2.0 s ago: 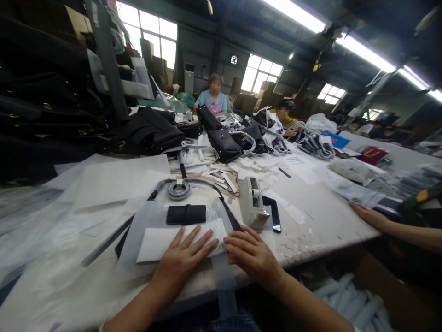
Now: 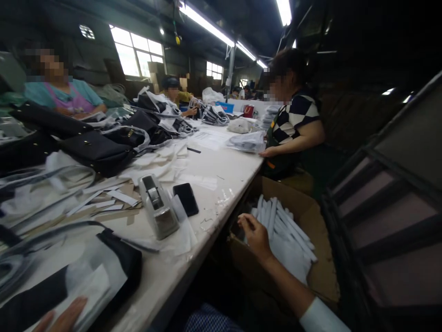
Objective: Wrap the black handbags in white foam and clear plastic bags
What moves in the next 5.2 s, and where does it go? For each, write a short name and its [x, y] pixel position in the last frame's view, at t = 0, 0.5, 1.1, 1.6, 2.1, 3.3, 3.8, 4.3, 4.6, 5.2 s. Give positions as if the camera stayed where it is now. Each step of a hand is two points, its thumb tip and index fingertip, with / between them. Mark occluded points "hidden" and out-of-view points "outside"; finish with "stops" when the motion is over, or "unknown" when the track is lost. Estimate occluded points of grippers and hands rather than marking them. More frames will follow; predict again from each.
black handbag with white foam wrapping: [66, 286] [66, 286] [66, 286] outside outside outside outside outside outside outside
white foam roll: hidden hidden [162, 328] outside outside outside outside outside hidden hidden
translucent wrapping strip: outside outside outside outside outside outside outside outside outside [75, 319]

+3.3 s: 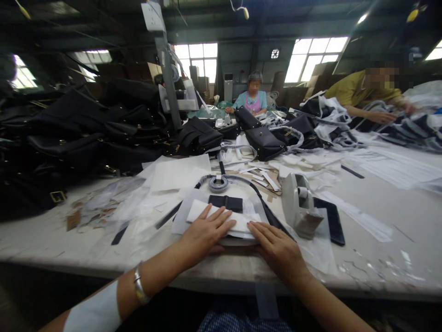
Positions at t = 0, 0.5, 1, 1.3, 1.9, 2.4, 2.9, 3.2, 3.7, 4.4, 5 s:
translucent wrapping strip: [265, 293] [265, 293] [265, 293] [265, 293] [252, 230] [255, 254] [267, 265] stops
left hand: [222, 248]/[236, 223] [213, 231]/[233, 224] [224, 236]/[245, 227] [222, 237]/[244, 227] [220, 237]/[243, 222] [222, 236]/[244, 222] [223, 236]/[249, 230] [219, 235]/[249, 229] [219, 234]/[250, 225] [222, 235]/[250, 228] [223, 234]/[253, 230]
right hand: [257, 239]/[249, 225] [253, 239]/[244, 224] [258, 239]/[248, 224] [267, 249]/[262, 236] [250, 240]/[250, 240] [258, 249]/[264, 248] [270, 257]/[275, 247] [255, 233]/[250, 221] [253, 225]/[251, 223] [255, 247]/[251, 221] [267, 237]/[254, 223]

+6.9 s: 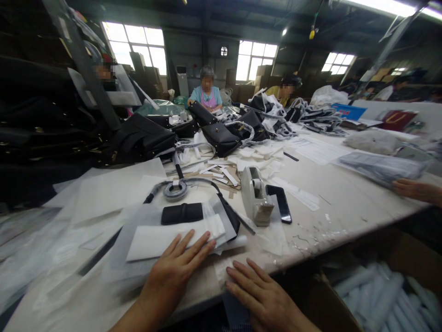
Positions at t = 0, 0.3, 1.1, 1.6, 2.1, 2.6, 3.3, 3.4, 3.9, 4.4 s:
translucent wrapping strip: [228, 290] [233, 308] [225, 299] [213, 232] [215, 225] [213, 217] [215, 219] stops
piece of clear tape: hidden hidden hidden hidden hidden hidden hidden hidden [259, 196] [268, 216]
left hand: [187, 259]/[215, 246] [188, 259]/[214, 245] [189, 260]/[215, 244] [194, 260]/[212, 246] [187, 259]/[209, 241] [184, 255]/[214, 236] [184, 256]/[216, 237] stops
right hand: [252, 300]/[229, 288] [235, 301]/[224, 293] [240, 329]/[227, 316] [222, 226]/[208, 228] [215, 225]/[211, 226] [210, 226]/[211, 209] [228, 201]/[227, 196] [257, 190]/[254, 189] [263, 192]/[260, 199] [274, 208]/[268, 219]

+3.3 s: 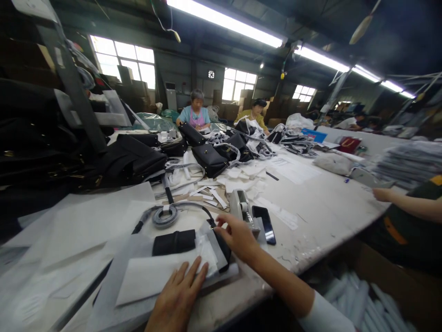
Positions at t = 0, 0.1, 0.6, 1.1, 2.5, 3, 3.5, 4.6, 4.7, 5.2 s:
black handbag with white foam wrapping: [171, 263] [171, 263] [171, 263] [171, 263] [171, 263] [171, 263] [171, 263] [169, 260] [170, 259] [177, 254]
white foam roll: [213, 279] [213, 279] [213, 279] [213, 279] [213, 279] [213, 279] [213, 279] [168, 296] [169, 293] [169, 289]
piece of clear tape: hidden hidden [247, 221] [255, 242] [202, 248] [202, 241] [200, 244] hidden hidden hidden
right hand: [219, 227]/[218, 222] [245, 216]/[242, 214] [250, 217]/[248, 222] [260, 235]/[255, 243] [202, 251]/[204, 242] [199, 242]/[202, 230] [200, 251]/[193, 229] [205, 281]/[193, 262] [206, 277]/[194, 260] [187, 288]/[170, 275]

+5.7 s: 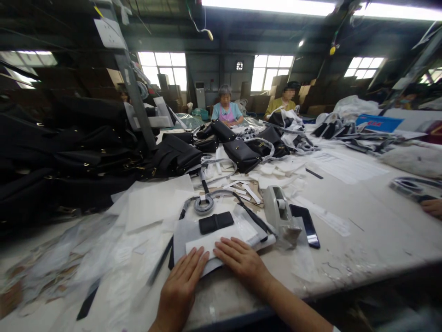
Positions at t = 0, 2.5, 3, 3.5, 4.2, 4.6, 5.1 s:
black handbag with white foam wrapping: [217, 236] hidden hidden [214, 229] [212, 221] [204, 218] [204, 217]
white foam roll: [215, 264] hidden hidden [219, 234] [215, 225] [208, 219] [207, 219]
translucent wrapping strip: [247, 228] hidden hidden [238, 207] [233, 203] [224, 196] [224, 198]
translucent wrapping strip: hidden [320, 206] [338, 214] [272, 274] [229, 259] [213, 252] [211, 252]
right hand: [226, 262]/[212, 253] [313, 200]/[314, 198] [331, 198]/[334, 192] [261, 268]/[259, 237] [240, 266]/[235, 249] [214, 228]/[209, 228] [217, 231]/[210, 225]

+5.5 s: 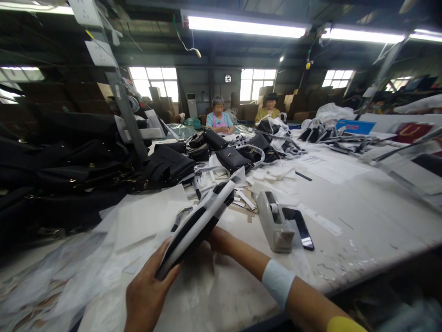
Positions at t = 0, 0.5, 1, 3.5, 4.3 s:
black handbag with white foam wrapping: [195, 226] [202, 229] [216, 238] [223, 262] [231, 261]
white foam roll: [199, 227] [205, 230] [224, 238] [234, 291] [243, 287]
translucent wrapping strip: [215, 203] [222, 209] [239, 221] [256, 258] [261, 254]
translucent wrapping strip: [209, 268] [211, 275] [214, 295] [194, 220] [211, 265]
left hand: [173, 260]/[167, 239] [179, 261]/[172, 239] [191, 272]/[188, 249] [204, 305]/[218, 286] [204, 304]/[214, 290]

